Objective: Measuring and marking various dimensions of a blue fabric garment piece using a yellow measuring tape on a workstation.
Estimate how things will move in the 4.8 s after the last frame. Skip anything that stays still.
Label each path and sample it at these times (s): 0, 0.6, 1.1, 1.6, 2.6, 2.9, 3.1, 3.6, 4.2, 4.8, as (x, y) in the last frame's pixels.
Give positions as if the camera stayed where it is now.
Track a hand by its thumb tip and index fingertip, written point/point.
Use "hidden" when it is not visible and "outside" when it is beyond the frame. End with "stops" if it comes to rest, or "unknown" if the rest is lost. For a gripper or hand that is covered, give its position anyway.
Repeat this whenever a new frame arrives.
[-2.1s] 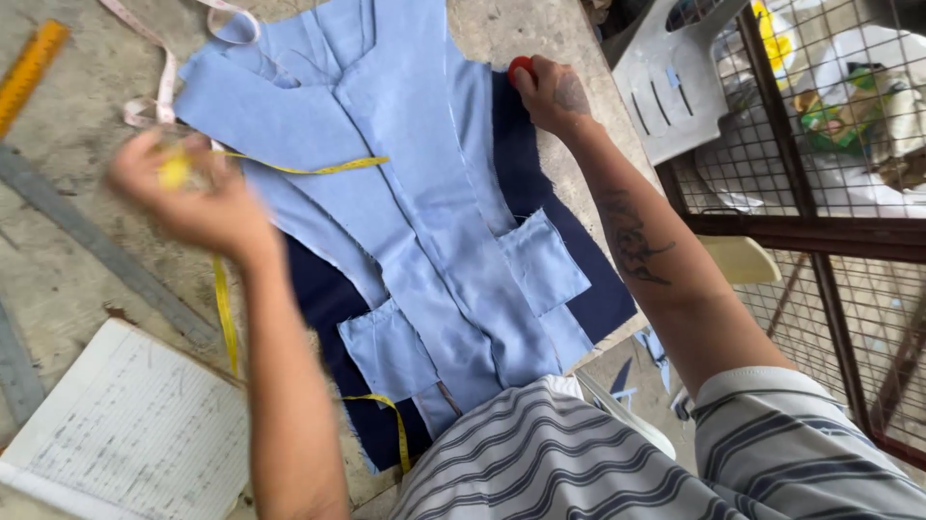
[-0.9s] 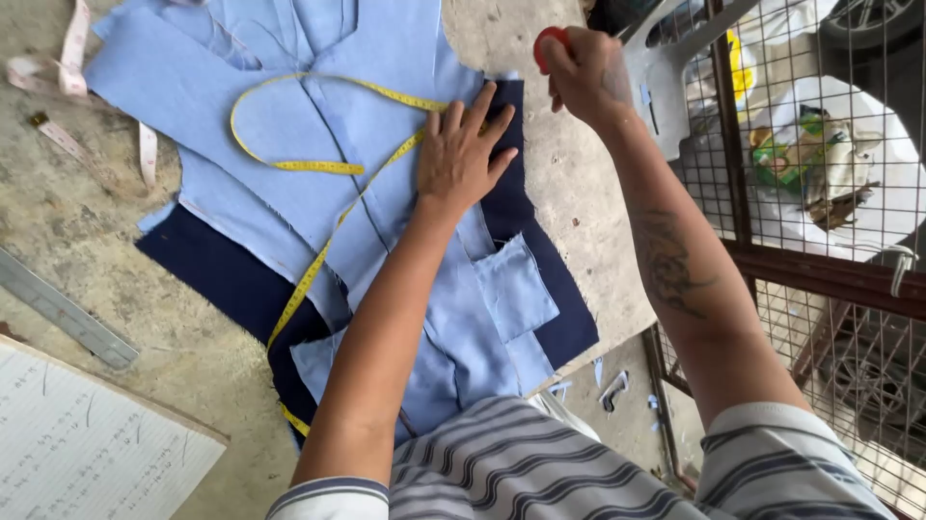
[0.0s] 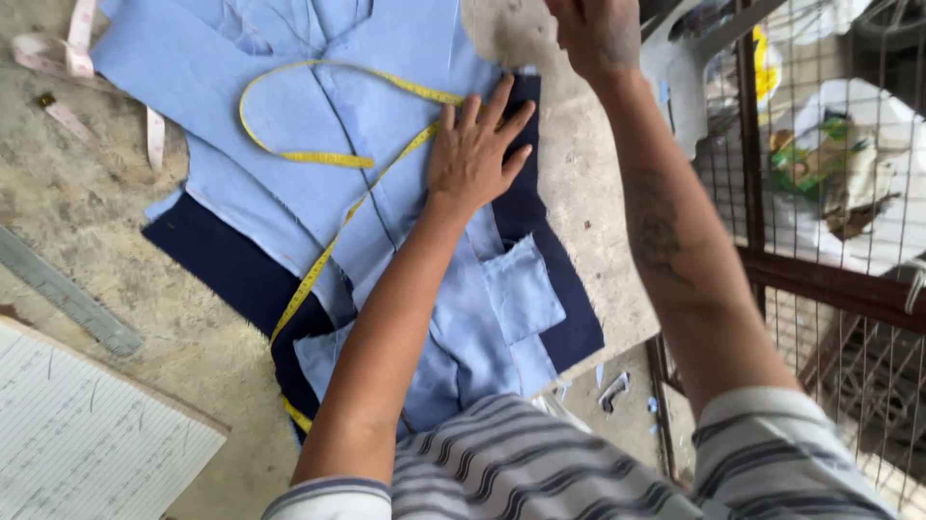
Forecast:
yellow measuring tape: (376, 176) (348, 184) (115, 514) outside hidden hidden hidden hidden hidden (415, 448)
red-handled marking tool: (598, 133) (609, 185) (640, 242) (631, 372) (622, 381) (622, 377) (622, 377) hidden hidden (458, 507)
light blue and navy garment: (376, 209) (376, 209) (376, 209) (376, 209) (409, 265) (417, 271) (417, 283) (403, 307) (384, 315) (364, 355)
left hand: (533, 145)/(535, 98) (478, 158)/(484, 127) outside outside (322, 480)/(306, 491) (319, 482)/(303, 494) (321, 486)/(305, 498) (310, 423)/(301, 402) (301, 434)/(308, 405) outside
right hand: outside/(566, 22) (613, 182)/(610, 212) (643, 234)/(653, 228) (610, 351)/(614, 352) (598, 362)/(609, 352) (600, 352)/(608, 344) (604, 351)/(612, 343) (580, 274)/(576, 257) (537, 262)/(535, 246) (424, 499)/(407, 507)

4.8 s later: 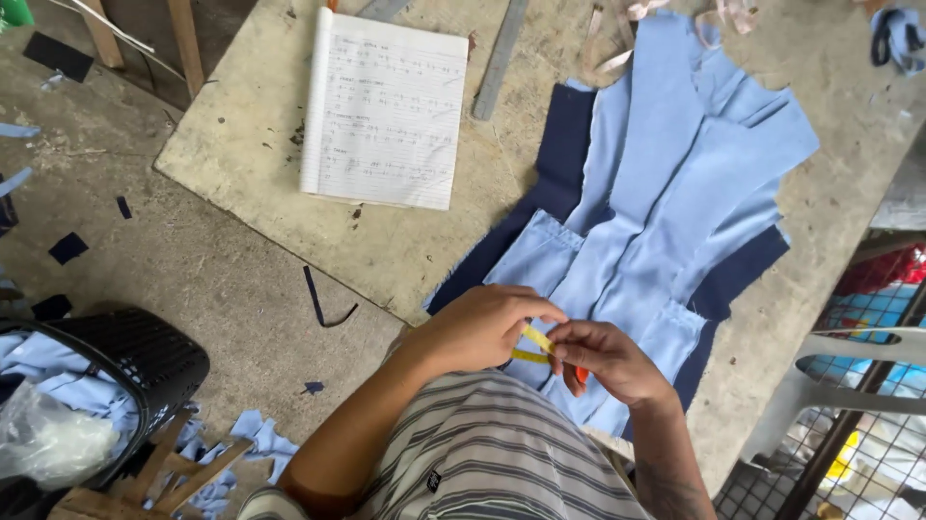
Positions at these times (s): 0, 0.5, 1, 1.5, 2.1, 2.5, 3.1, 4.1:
yellow measuring tape: (534, 338) (567, 345) (531, 313) (541, 343) (582, 340) (584, 335) (590, 328) (592, 327)
red-handled marking tool: (580, 376) (662, 398) (708, 396) (625, 364) (666, 370) (680, 369) stops
left hand: (520, 323)/(563, 325) (484, 313)/(518, 321) (397, 279)/(411, 272) (520, 320)/(524, 300) (545, 329)/(550, 333) (535, 322)/(540, 323) (526, 314)/(534, 316) (523, 313)/(530, 315)
right hand: (558, 350)/(540, 344) (650, 376)/(642, 387) (682, 369)/(668, 374) (596, 359)/(585, 354) (632, 359)/(623, 357) (646, 356)/(638, 352) (664, 349)/(660, 346) (670, 346)/(665, 346)

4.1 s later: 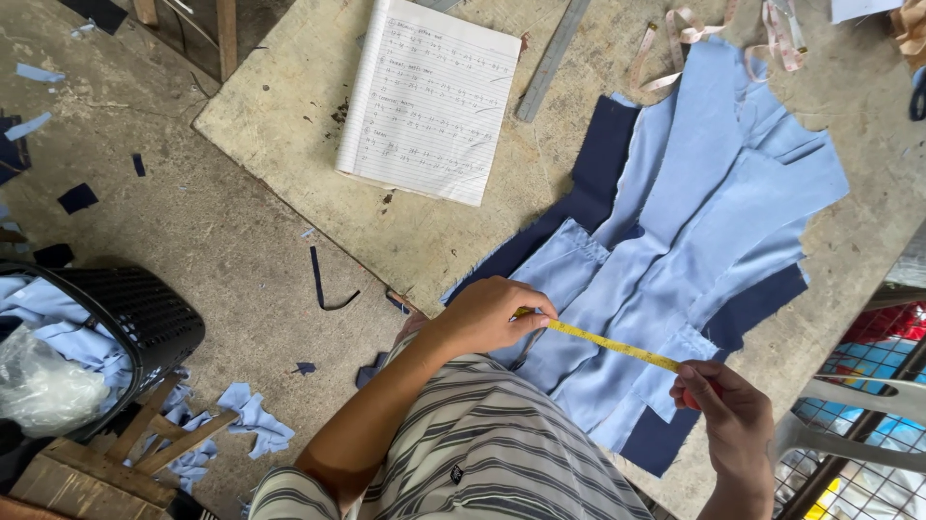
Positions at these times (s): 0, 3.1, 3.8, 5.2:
yellow measuring tape: (611, 344) (467, 247) (462, 263) (623, 392)
red-handled marking tool: (692, 397) hidden hidden (576, 434)
left hand: (546, 322)/(553, 324) (420, 228)/(417, 250) (417, 251)/(414, 276) (583, 358)/(596, 333)
right hand: (684, 372)/(680, 371) (572, 452)/(545, 422) outside (580, 397)/(548, 408)

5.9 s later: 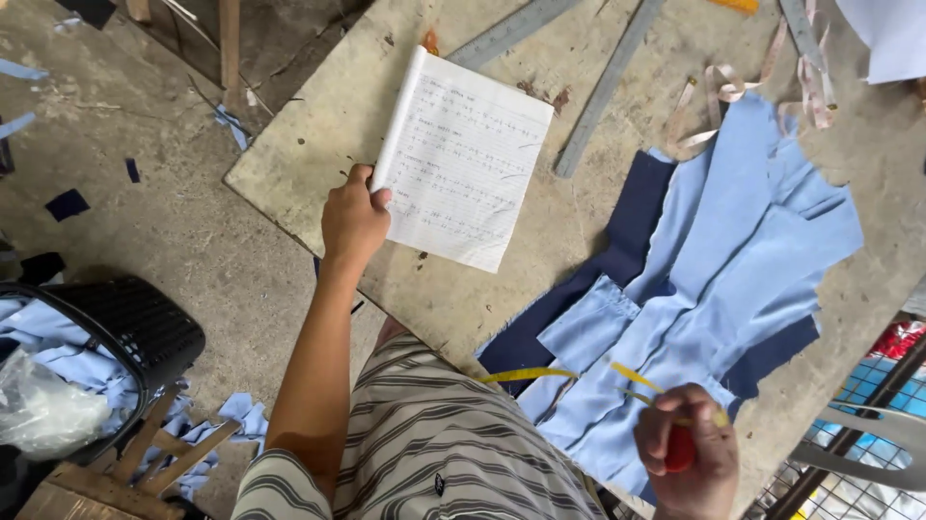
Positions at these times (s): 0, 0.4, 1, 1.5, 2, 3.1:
yellow measuring tape: (535, 373) (514, 354) (555, 332) (517, 305) (542, 307) (702, 416)
red-handled marking tool: (679, 446) (598, 402) (606, 390) (612, 377) (660, 385) hidden
left hand: (378, 192)/(375, 181) (469, 242)/(472, 223) (490, 318)/(489, 327) (426, 281)/(418, 293) (425, 273)/(423, 291) (437, 427)/(436, 415)
right hand: (704, 406)/(663, 406) (613, 357)/(556, 366) (606, 340)/(584, 330) (613, 327)/(594, 320) (663, 334)/(642, 352) (751, 380)/(746, 377)

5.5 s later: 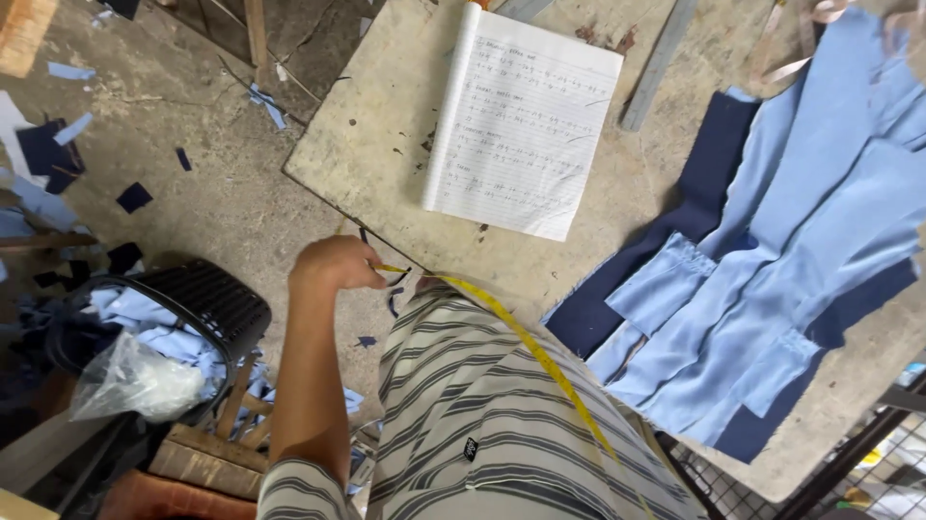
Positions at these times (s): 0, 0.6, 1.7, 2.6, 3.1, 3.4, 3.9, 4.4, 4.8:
yellow measuring tape: (528, 344) (600, 390) (656, 303) (597, 297) (638, 269) (641, 259) (611, 309) (711, 350) (623, 328)
left hand: (384, 287)/(376, 269) (654, 361)/(697, 352) (615, 295)/(610, 311) (583, 296)/(609, 312) (567, 322)/(571, 317) (627, 328)/(623, 325) (636, 336)/(644, 293) (521, 310)/(523, 310) (608, 342)/(584, 345)

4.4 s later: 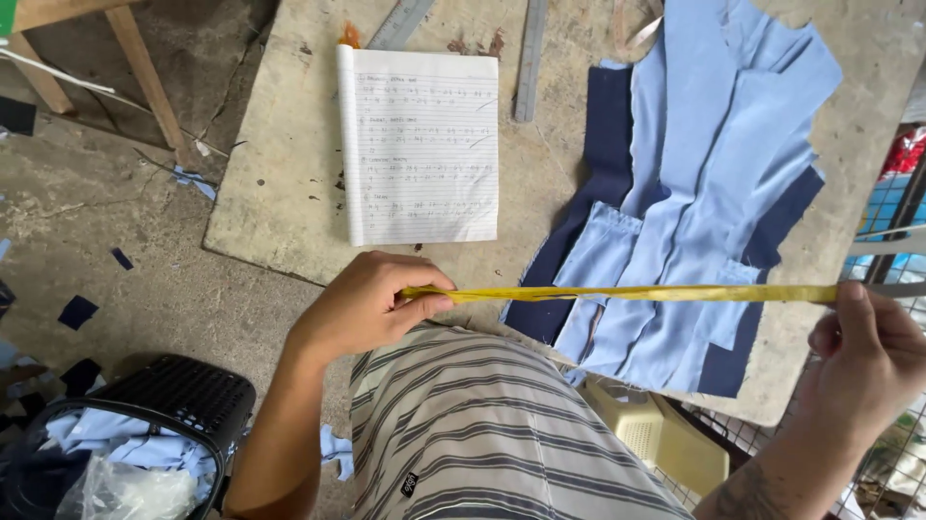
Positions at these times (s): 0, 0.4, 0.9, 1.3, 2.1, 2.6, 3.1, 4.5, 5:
yellow measuring tape: (637, 293) (547, 296) (535, 292) (540, 297) (550, 299) (578, 283) (587, 280) (378, 262) (424, 247)
red-handled marking tool: hidden hidden hidden (605, 306) (601, 315) (613, 336) hidden (712, 303) (755, 276)
left hand: (452, 306)/(455, 306) (535, 313)/(516, 322) (479, 291)/(482, 297) (497, 290)/(511, 299) (513, 300)/(528, 310) (517, 317)/(536, 324) (530, 320)/(534, 330) (127, 233)/(115, 222) unknown
right hand: (852, 281)/(835, 299) (563, 313)/(541, 267) (576, 300)/(561, 296) (558, 327)/(550, 299) (542, 317)/(539, 302) (544, 331)/(546, 324) (558, 344)/(560, 333) (653, 312)/(643, 307) (683, 282)/(686, 241)

